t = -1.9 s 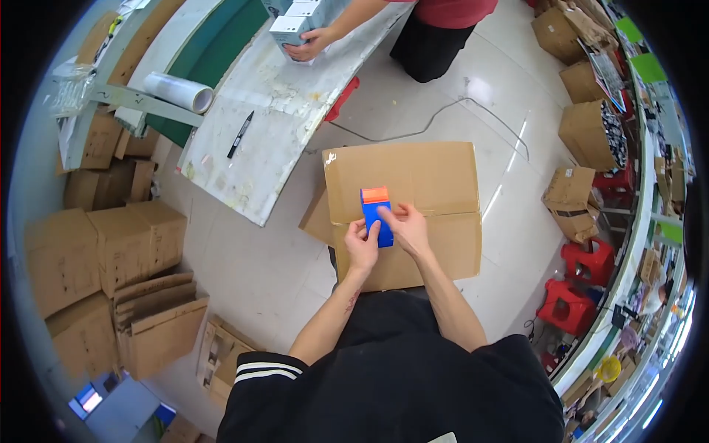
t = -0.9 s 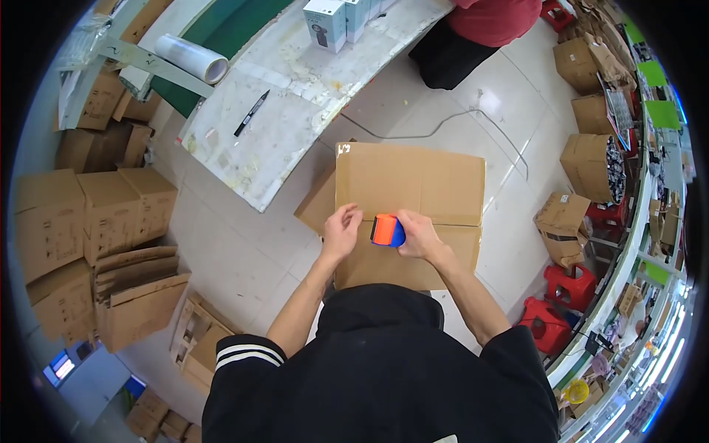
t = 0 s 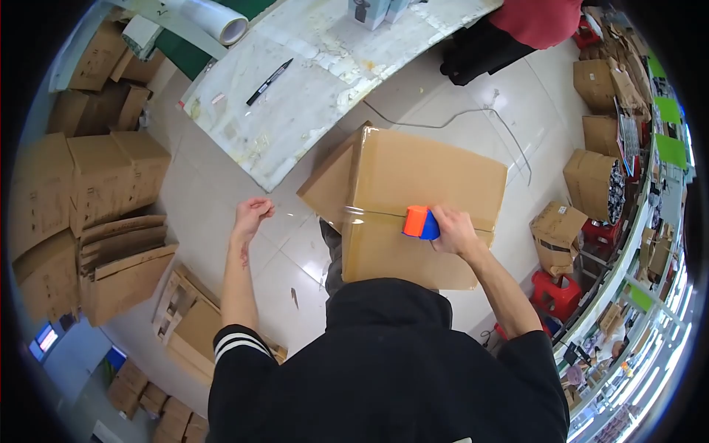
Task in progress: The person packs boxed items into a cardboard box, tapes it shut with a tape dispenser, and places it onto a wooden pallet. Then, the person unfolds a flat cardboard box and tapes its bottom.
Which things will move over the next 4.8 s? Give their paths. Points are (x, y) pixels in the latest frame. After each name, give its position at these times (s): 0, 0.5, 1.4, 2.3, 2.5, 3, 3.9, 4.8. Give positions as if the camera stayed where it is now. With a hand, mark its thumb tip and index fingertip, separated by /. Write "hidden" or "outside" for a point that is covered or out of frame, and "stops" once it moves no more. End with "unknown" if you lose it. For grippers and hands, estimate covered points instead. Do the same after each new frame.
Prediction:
blue and orange tape dispenser: (421, 223) (417, 229) (424, 238) (424, 240) (424, 240) (424, 240) (430, 240) (527, 245)
left hand: (268, 202)/(270, 203) (274, 197)/(282, 208) (257, 195)/(270, 208) (331, 188)/(339, 204) (335, 186)/(341, 202) (340, 183)/(338, 196) (356, 188)/(358, 200) (489, 254)/(497, 229)
right hand: (437, 231)/(434, 214) (429, 233)/(423, 214) (435, 240)/(427, 221) (434, 242)/(428, 224) (433, 241)/(429, 224) (432, 242)/(429, 225) (443, 249)/(439, 224) (535, 255)/(535, 239)

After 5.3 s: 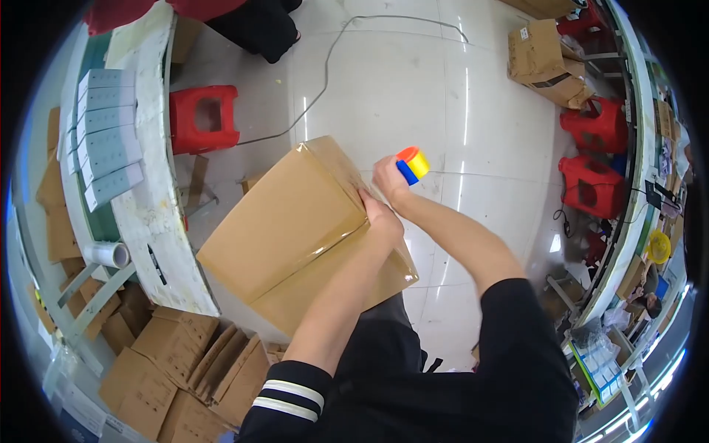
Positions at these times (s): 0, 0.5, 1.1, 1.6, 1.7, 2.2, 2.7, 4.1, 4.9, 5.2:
blue and orange tape dispenser: (411, 166) (451, 209) (383, 318) (268, 384) (272, 381) (270, 385) (235, 378) (249, 353) (327, 369) (330, 365)
left hand: (393, 225)/(381, 203) (401, 244)/(390, 221) (284, 332)/(265, 309) (239, 366)/(255, 362) (249, 367)/(259, 361) (252, 363)/(248, 358) (173, 241)/(164, 227) (205, 220)/(202, 207) (212, 250)/(202, 233) (299, 358)/(315, 354)
right hand: (388, 177)/(390, 176) (451, 214)/(458, 207) (378, 326)/(389, 314) (274, 389)/(267, 380) (275, 390)/(267, 381) (284, 394)/(278, 383) (242, 388)/(243, 380) (255, 366)/(261, 356) (330, 380)/(340, 372) (332, 376)/(343, 369)

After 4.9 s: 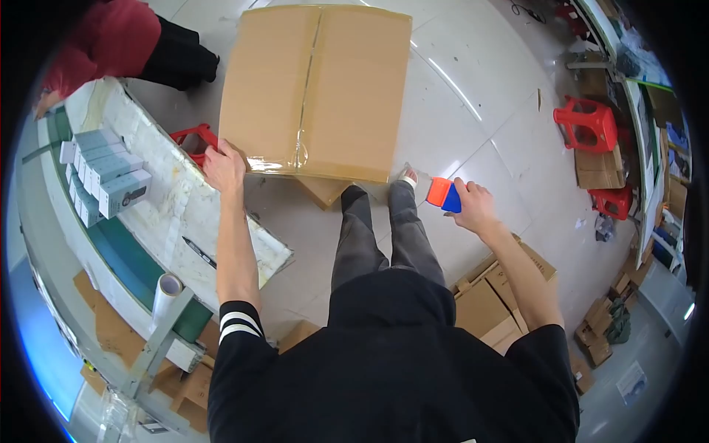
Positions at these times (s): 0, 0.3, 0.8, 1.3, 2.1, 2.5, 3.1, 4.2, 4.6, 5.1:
blue and orange tape dispenser: (444, 195) (442, 185) (464, 190) (475, 297) (469, 292) (471, 308) (461, 302) (468, 300) (468, 280) (483, 264)
left hand: (223, 140)/(211, 148) (399, 194)/(406, 164) (411, 193)/(407, 181) (368, 142)/(390, 144) (323, 157)/(344, 144) (252, 150)/(239, 147) (262, 165)/(258, 167) (264, 148)/(259, 154) (256, 144)/(252, 151) (211, 138)/(222, 136)
right hand: (461, 209)/(459, 182) (458, 202)/(458, 178) (466, 204)/(473, 196) (475, 296)/(478, 297) (467, 289)/(474, 288) (468, 305)/(474, 304) (458, 302)/(460, 304) (464, 300)/(465, 302) (464, 280)/(465, 284) (472, 271)/(475, 273)

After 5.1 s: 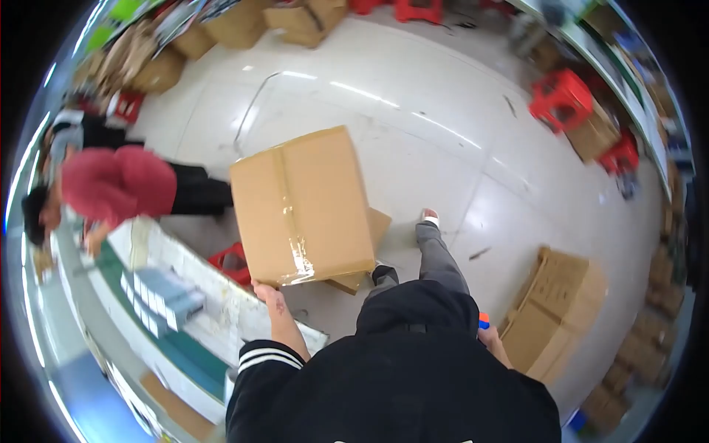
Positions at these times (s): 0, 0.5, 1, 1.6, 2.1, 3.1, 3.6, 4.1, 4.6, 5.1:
blue and orange tape dispenser: (483, 322) (509, 194) (370, 127) (336, 171) (372, 203) (383, 243) (375, 226) (374, 225) (376, 225) (369, 222)
large taped cardboard box: (302, 206) (302, 206) (302, 206) (319, 237) (323, 250) (340, 271) stops
left hand: (252, 276)/(260, 271) (321, 229)/(302, 242) (321, 241)/(300, 255) (357, 242)/(370, 262) (360, 274)/(365, 293) (395, 255)/(392, 254) (459, 276)/(461, 275) (431, 258)/(436, 260) (437, 255)/(442, 251) (414, 271)/(415, 264)
right hand: (473, 331)/(479, 331) (502, 195)/(510, 192) (371, 130)/(372, 128) (339, 167)/(333, 172) (374, 206)/(366, 202) (376, 229)/(365, 242) (366, 213)/(359, 229) (367, 212)/(361, 229) (370, 215)/(364, 230) (363, 210)/(355, 226)

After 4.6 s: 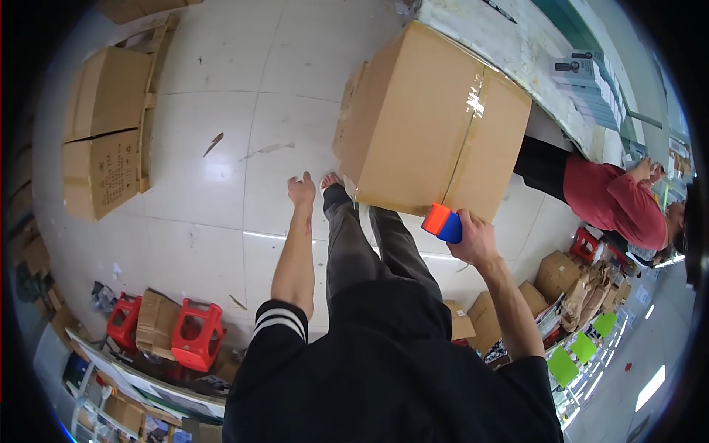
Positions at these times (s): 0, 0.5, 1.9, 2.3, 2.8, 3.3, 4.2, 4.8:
blue and orange tape dispenser: (443, 224) (455, 227) (535, 226) (483, 219) (472, 233) (525, 215) (456, 26) outside
large taped cardboard box: (438, 122) (438, 122) (438, 122) (438, 122) (442, 125) (440, 130) (449, 143) (449, 143)
left hand: (312, 172)/(304, 176) (347, 147)/(341, 152) (466, 240)/(463, 238) (332, 190)/(326, 182) (358, 172)/(376, 163) (339, 174)/(342, 175) (265, 134)/(254, 139) (239, 51)/(225, 62)
right hand: (455, 236)/(460, 217) (463, 240)/(471, 220) (535, 231)/(537, 220) (489, 232)/(473, 209) (477, 247)/(466, 226) (525, 226)/(516, 210) (460, 27)/(458, 34) outside/(470, 11)

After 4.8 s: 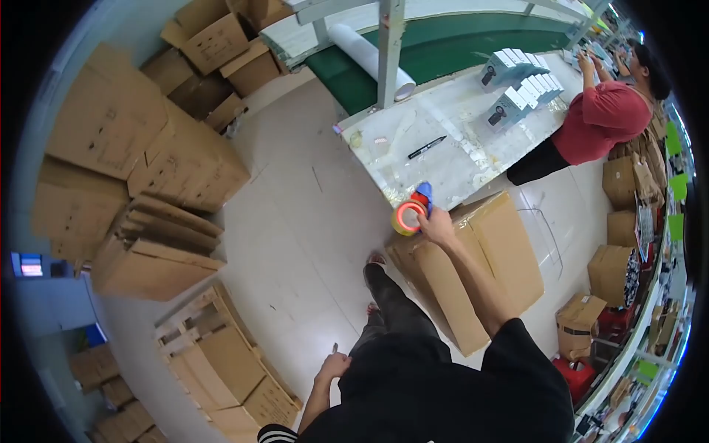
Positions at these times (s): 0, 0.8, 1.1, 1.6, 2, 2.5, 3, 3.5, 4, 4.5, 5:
blue and orange tape dispenser: (413, 210) (399, 145) stops
large taped cardboard box: (482, 266) (482, 266) (482, 266) (479, 272) (474, 276) (476, 304) (479, 312) (480, 305) (454, 307) (379, 332) (309, 368)
left hand: (350, 359)/(346, 366) (336, 255)/(331, 259) (375, 250)/(374, 253) (424, 240)/(421, 244) (428, 234)/(423, 238) (417, 276)/(412, 278) (411, 291)/(405, 293) (422, 266)/(422, 272) (388, 294)/(384, 304) (307, 367)/(316, 374) (296, 430)/(312, 427)
right hand: (422, 214)/(428, 217) (460, 269)/(464, 268) (492, 314)/(499, 317) (532, 301)/(520, 313) (529, 306)/(518, 312) (539, 307)/(533, 311) (543, 309)/(536, 311) (545, 310)/(537, 314) (522, 303)/(515, 307) (432, 303)/(434, 308) (281, 337)/(302, 325)

